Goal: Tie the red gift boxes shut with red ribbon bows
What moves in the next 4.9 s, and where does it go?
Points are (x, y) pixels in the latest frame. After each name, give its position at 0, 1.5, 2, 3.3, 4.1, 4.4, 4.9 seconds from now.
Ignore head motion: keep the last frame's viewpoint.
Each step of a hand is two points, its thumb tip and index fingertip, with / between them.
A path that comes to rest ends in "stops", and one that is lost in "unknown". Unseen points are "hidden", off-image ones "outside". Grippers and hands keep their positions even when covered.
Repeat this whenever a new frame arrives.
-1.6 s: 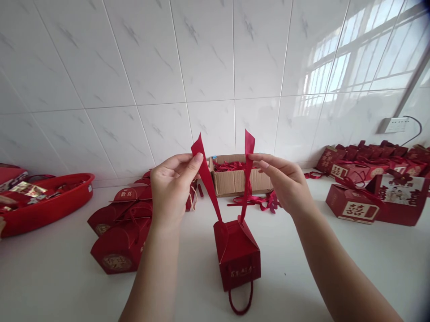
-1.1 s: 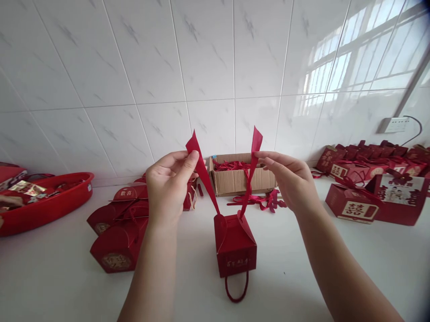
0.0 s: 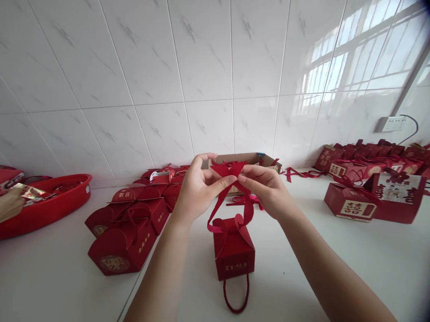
red gift box with cord handle: (234, 250) (234, 250) (234, 250) (240, 256) (238, 231) (253, 235) (246, 259)
red satin ribbon: (230, 188) (228, 192) (231, 205) (230, 234) (229, 214) (242, 208) (241, 230)
left hand: (236, 177)/(221, 161) (228, 169)/(234, 171) (193, 188)/(192, 175) (215, 229)/(204, 245) (222, 219)/(226, 218) (232, 214)/(233, 229) (235, 232)/(244, 230)
right hand: (240, 178)/(237, 179) (241, 189)/(231, 191) (278, 203)/(273, 209) (245, 234)/(260, 225) (248, 214)/(248, 223) (262, 205)/(255, 211) (241, 232)/(243, 238)

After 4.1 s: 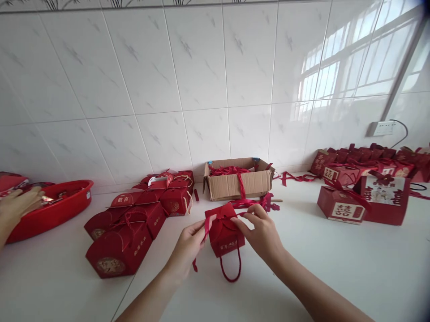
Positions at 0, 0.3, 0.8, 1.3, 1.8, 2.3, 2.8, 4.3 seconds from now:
red gift box with cord handle: (225, 232) (237, 235) (230, 257) (234, 259) (233, 267) (228, 260) (221, 271) (218, 257)
red satin ribbon: (220, 217) (232, 211) (231, 232) (235, 236) (232, 240) (224, 240) (225, 248) (220, 236)
left hand: (213, 222)/(218, 221) (222, 217)/(224, 231) (225, 234)/(234, 232) (231, 242)/(242, 245) (226, 242)/(232, 247) (214, 237)/(212, 243) (220, 235)/(211, 246) (214, 226)/(203, 237)
right hand: (238, 217)/(239, 226) (252, 208)/(245, 214) (230, 234)/(232, 239) (240, 247)/(242, 248) (236, 250)/(237, 254) (241, 240)/(242, 244) (234, 252)/(240, 259) (233, 238)/(238, 249)

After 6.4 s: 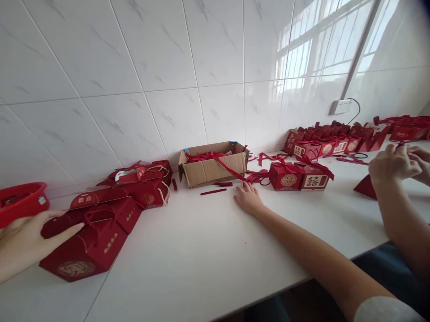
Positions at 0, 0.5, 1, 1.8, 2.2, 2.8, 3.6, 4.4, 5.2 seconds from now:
red gift box with cord handle: hidden hidden (190, 228) (200, 208) (194, 207) (194, 207) (194, 207) (205, 213) (205, 214)
red satin ribbon: (253, 179) (242, 184) (234, 166) (213, 179) (217, 177) (213, 178) (212, 219) (239, 220) (239, 220)
right hand: (236, 196)/(237, 187) (231, 205)/(225, 206) (230, 162)/(222, 154) (214, 163)/(202, 167) (217, 156)/(208, 161) (224, 155)/(216, 162) (186, 186)/(192, 185) (216, 189)/(217, 188) (215, 191)/(215, 190)

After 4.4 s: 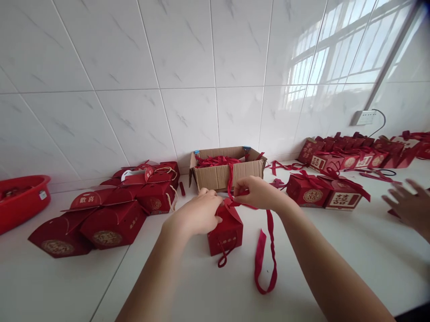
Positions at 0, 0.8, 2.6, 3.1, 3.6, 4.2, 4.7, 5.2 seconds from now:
red satin ribbon: (272, 246) (270, 245) (268, 191) (221, 225) (221, 224) (223, 224) (223, 222) (208, 205)
left hand: (217, 217)/(219, 216) (221, 214)/(222, 217) (204, 213)/(199, 214) (201, 214)/(210, 203) (202, 214)/(208, 207) (209, 215)/(210, 211) (205, 209)/(208, 212) (170, 154)/(169, 156)
right hand: (237, 200)/(238, 200) (234, 202)/(234, 201) (339, 139)/(301, 153) (226, 210)/(229, 212) (224, 209)/(231, 209) (222, 208)/(226, 211) (223, 209)/(225, 213) (245, 198)/(232, 193)

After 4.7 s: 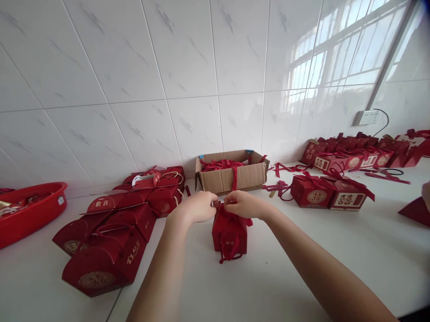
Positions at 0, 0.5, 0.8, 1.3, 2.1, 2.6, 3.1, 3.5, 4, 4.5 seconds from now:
red gift box with cord handle: (230, 233) (231, 228) (231, 228) (231, 228) (230, 236) (228, 250) (228, 250) stops
red satin ribbon: (230, 222) (216, 204) (218, 207) (232, 204) (227, 205) (227, 219) (226, 219) (226, 219) (228, 226) (229, 226)
left hand: (213, 210)/(216, 213) (182, 160)/(181, 161) (195, 169)/(197, 173) (210, 192)/(209, 197) (188, 160)/(189, 160) (189, 163)/(190, 158) (194, 169)/(192, 168) (197, 169)/(194, 169) (199, 168)/(196, 162) (199, 167)/(197, 159)
right hand: (229, 210)/(231, 213) (249, 199)/(237, 195) (249, 215)/(243, 210) (249, 189)/(242, 187) (255, 173)/(251, 171) (249, 173)/(264, 171) (246, 171)/(253, 171) (249, 171)/(261, 180) (251, 168)/(237, 170) (255, 157)/(244, 154)

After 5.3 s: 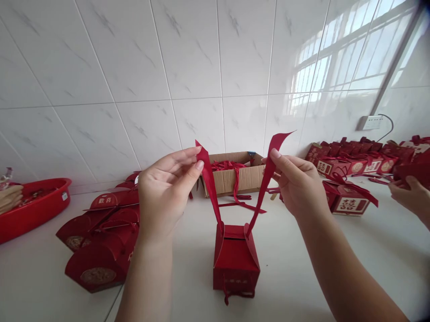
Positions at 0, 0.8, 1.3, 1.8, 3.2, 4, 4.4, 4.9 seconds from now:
red gift box with cord handle: (236, 263) (237, 262) (239, 262) (241, 269) (242, 279) (241, 275) stops
red satin ribbon: (235, 233) (235, 234) (236, 235) (237, 241) (231, 187) (242, 246) (235, 253) (238, 254)
left hand: (205, 162)/(200, 151) (197, 163)/(197, 159) (197, 162)/(195, 151) (208, 166)/(201, 156) (228, 163)/(230, 161) (186, 266)/(184, 268) (231, 259)/(216, 251) (211, 251)/(205, 261)
right hand: (273, 154)/(267, 166) (267, 157)/(260, 169) (266, 159)/(258, 167) (258, 164)/(253, 164) (247, 188)/(232, 180) (297, 222)/(292, 212) (248, 243)/(254, 238) (258, 245)/(274, 250)

